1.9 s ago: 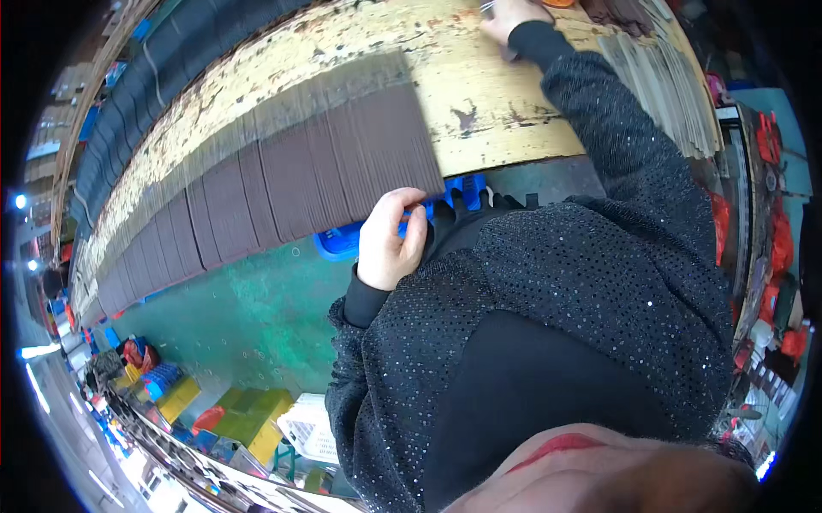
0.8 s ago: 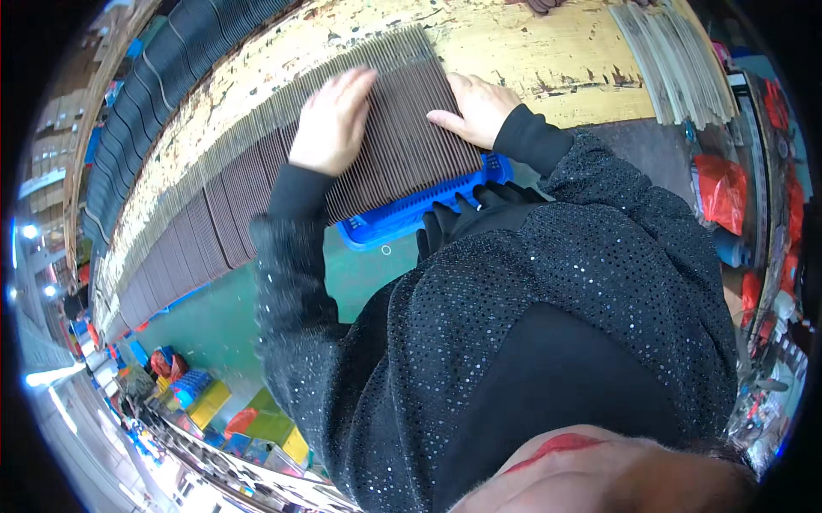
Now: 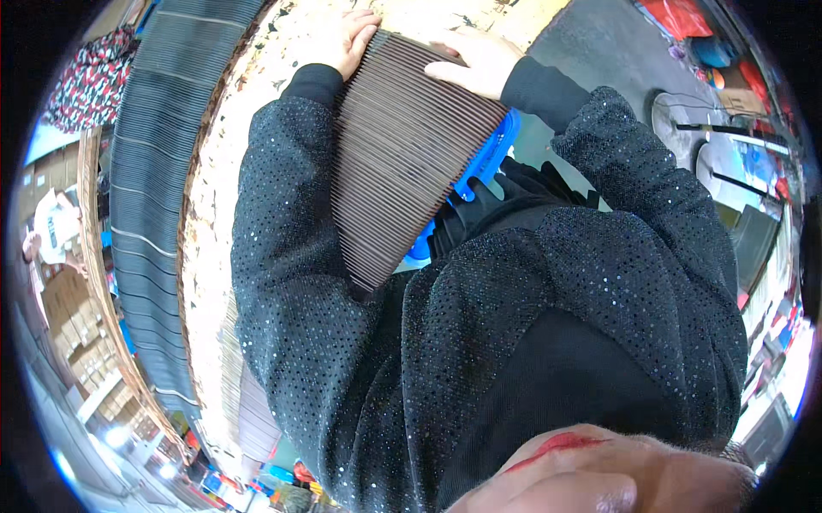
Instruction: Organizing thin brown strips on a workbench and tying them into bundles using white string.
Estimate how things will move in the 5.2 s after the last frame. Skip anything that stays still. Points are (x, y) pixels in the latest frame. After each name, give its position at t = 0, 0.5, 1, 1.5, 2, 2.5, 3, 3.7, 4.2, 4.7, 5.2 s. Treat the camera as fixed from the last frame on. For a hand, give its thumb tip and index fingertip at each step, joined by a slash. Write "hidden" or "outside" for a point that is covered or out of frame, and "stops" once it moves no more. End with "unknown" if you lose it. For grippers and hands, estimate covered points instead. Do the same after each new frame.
long row of brown strips: (401, 154) (403, 155) (403, 153) (400, 152) (393, 155) (392, 153) (391, 150) (387, 158) (370, 177) (375, 186) (356, 221)
left hand: (370, 28)/(373, 17) (369, 28)/(371, 11) (367, 32)/(365, 20) (366, 37)/(365, 28) (357, 52)/(365, 24) (361, 54)/(363, 28) (359, 56)/(361, 34) (357, 52)/(363, 27) (364, 45)/(369, 22) (371, 42)/(378, 17) (282, 76)/(277, 45)
right hand: (427, 72)/(424, 43) (436, 45)/(432, 34) (436, 59)/(431, 49) (429, 65)/(434, 54) (434, 57)/(435, 46) (437, 67)/(434, 52) (438, 67)/(438, 56) (436, 61)/(435, 47) (428, 55)/(433, 43) (420, 69)/(413, 22) (419, 82)/(446, 39)

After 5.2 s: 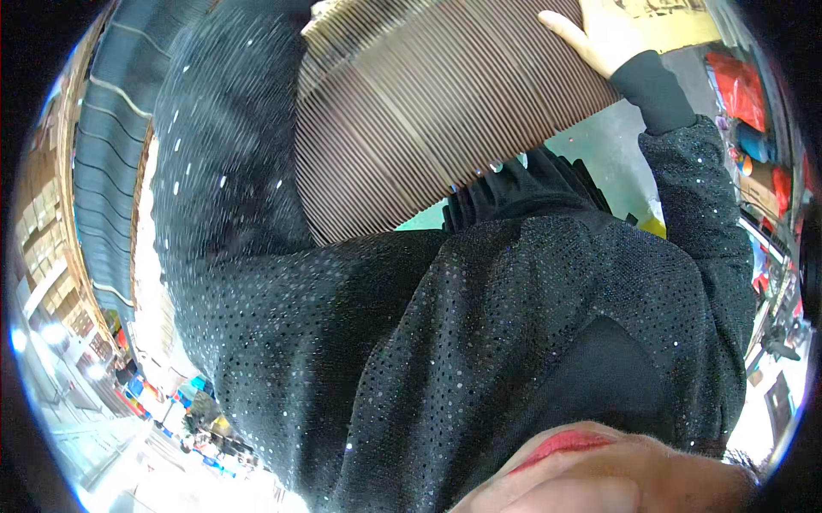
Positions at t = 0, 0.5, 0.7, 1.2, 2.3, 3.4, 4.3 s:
long row of brown strips: (424, 115) (405, 124) (371, 128) (351, 165) (418, 100) (479, 82) (475, 84)
left hand: outside (339, 155)/(339, 113) (419, 182)/(405, 126) (452, 173)/(420, 125) (443, 167)/(405, 106) outside outside
right hand: (547, 16)/outside (557, 11)/outside (553, 13)/outside (563, 8)/outside (549, 14)/outside outside outside

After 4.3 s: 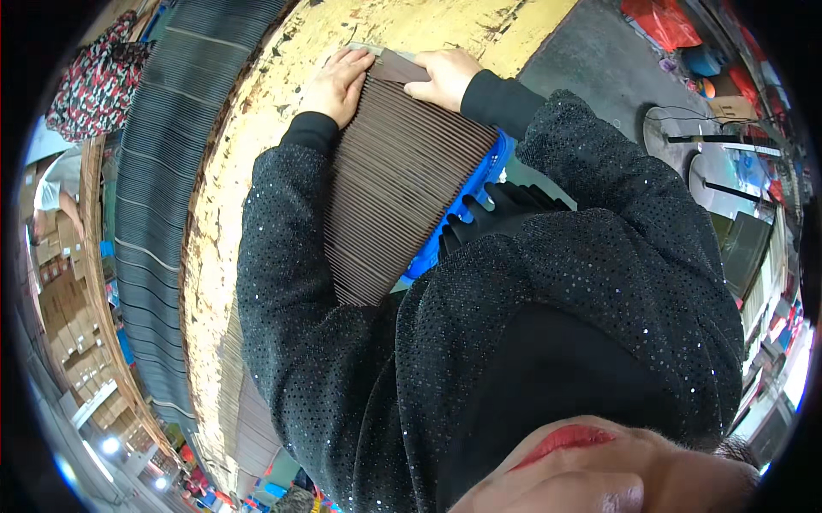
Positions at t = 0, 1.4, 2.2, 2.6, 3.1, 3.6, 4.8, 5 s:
bunch of brown strips: (430, 80) (417, 79) (416, 90) (407, 88) (426, 84) (436, 94) (425, 106) (432, 107)
left hand: (361, 71)/(371, 55) (362, 72)/(369, 56) (361, 75)/(370, 54) (357, 73)/(366, 53) (355, 68)/(362, 52) (361, 73)/(367, 54) (340, 82)/(343, 55) (340, 80)/(345, 54)
right hand: (402, 89)/(417, 70) (391, 76)/(389, 48) (396, 83)/(391, 63) (393, 85)/(388, 52) (394, 85)/(386, 59) (396, 84)/(402, 64) (386, 97)/(394, 78) (390, 96)/(397, 76)

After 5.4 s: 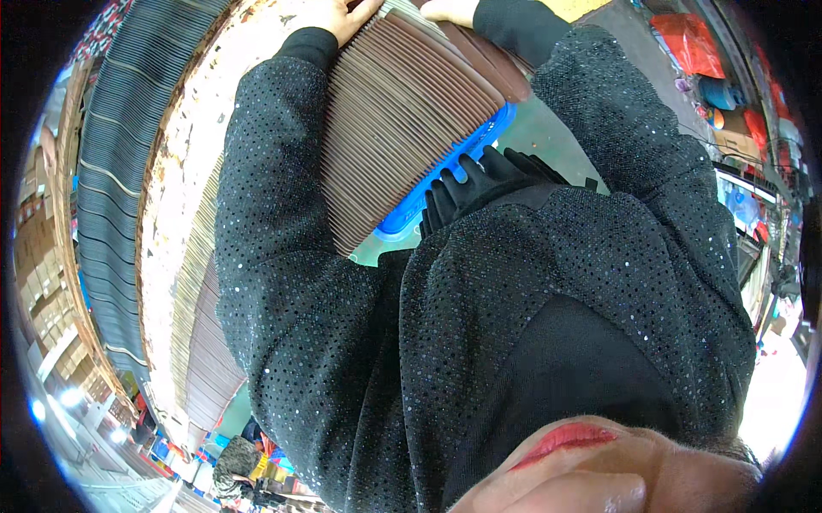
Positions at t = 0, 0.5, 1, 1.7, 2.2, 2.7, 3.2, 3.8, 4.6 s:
long row of brown strips: (392, 135) (392, 136) (382, 140) (389, 147) (387, 149) (391, 153) (386, 157) (390, 163) (413, 150)
bunch of brown strips: (469, 45) (456, 43) (468, 36) (437, 43) (464, 44) (426, 34) (432, 41) (395, 35) (408, 36)
left hand: outside (370, 1)/outside outside (364, 6)/outside outside (370, 1)/outside (366, 5)/outside (373, 5)/outside (369, 14)/outside
right hand: (417, 10)/outside (416, 19)/(425, 8) (416, 2)/outside (393, 29)/(405, 11) (407, 15)/(414, 0) (386, 15)/outside (386, 26)/(390, 4) (381, 22)/(378, 6) (374, 35)/(376, 10)

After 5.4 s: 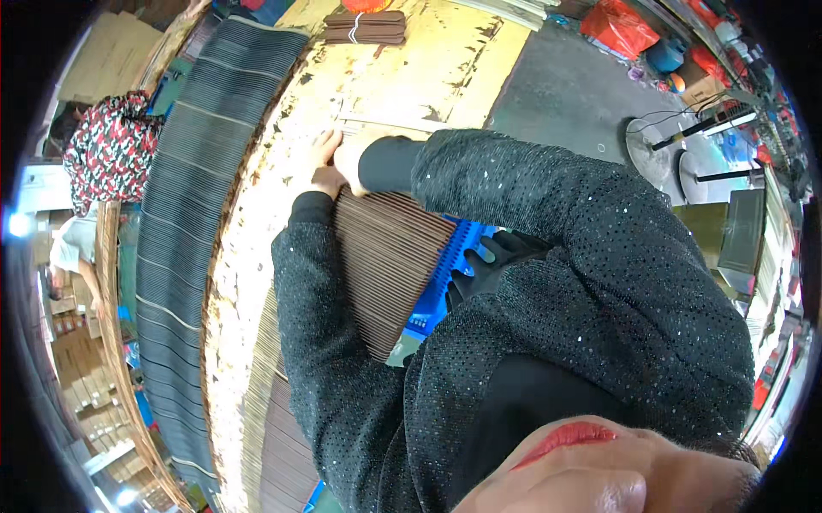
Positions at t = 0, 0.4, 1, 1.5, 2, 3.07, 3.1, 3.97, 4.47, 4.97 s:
long row of brown strips: (383, 269) (381, 266) (291, 161) (291, 161) (291, 161) (291, 161) (291, 161) (291, 161) (291, 161) (362, 281)
bunch of brown strips: (379, 190) (408, 143) (462, 69) (453, 50) (456, 53) (456, 51) (455, 50) (435, 58) (466, 80) (482, 88)
left hand: (344, 161)/(339, 129) (336, 161)/(330, 144) (349, 148)/(339, 129) (344, 52)/(347, 32) (347, 40)/(359, 30) (340, 43)/(327, 45) (340, 47)/(325, 51) (440, 91)/(431, 82) (330, 197)/(330, 176) (331, 178)/(333, 152)
right hand: (358, 185)/(355, 171) (342, 184)/(337, 168) (405, 19)/(409, 11) (425, 73)/(426, 60) (432, 81)/(425, 68) (434, 78)/(429, 66) (434, 77)/(428, 66) (417, 80)/(416, 68) (408, 78)/(399, 42) (399, 188)/(400, 173)

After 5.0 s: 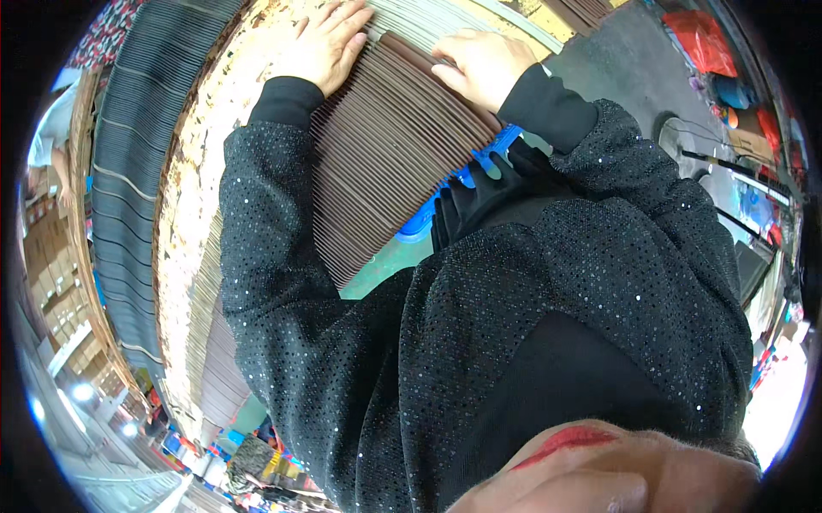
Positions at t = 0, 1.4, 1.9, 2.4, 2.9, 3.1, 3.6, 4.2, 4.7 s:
long row of brown strips: (379, 167) (379, 148) (374, 177) (367, 175) (356, 178) (355, 174) (360, 180) (377, 178) (375, 171)
bunch of brown strips: (439, 77) (437, 72) (434, 75) (473, 78) (436, 65) (426, 63) (457, 85) (429, 81) (463, 80)
right hand: (437, 69)/(443, 54) (438, 75)/(442, 57) (430, 73)/(437, 60) (438, 29)/(454, 18) (419, 56)/(437, 50) (412, 57)/(428, 51) (418, 29)/(427, 6) (407, 70)/(421, 61) (411, 28)/(417, 25)

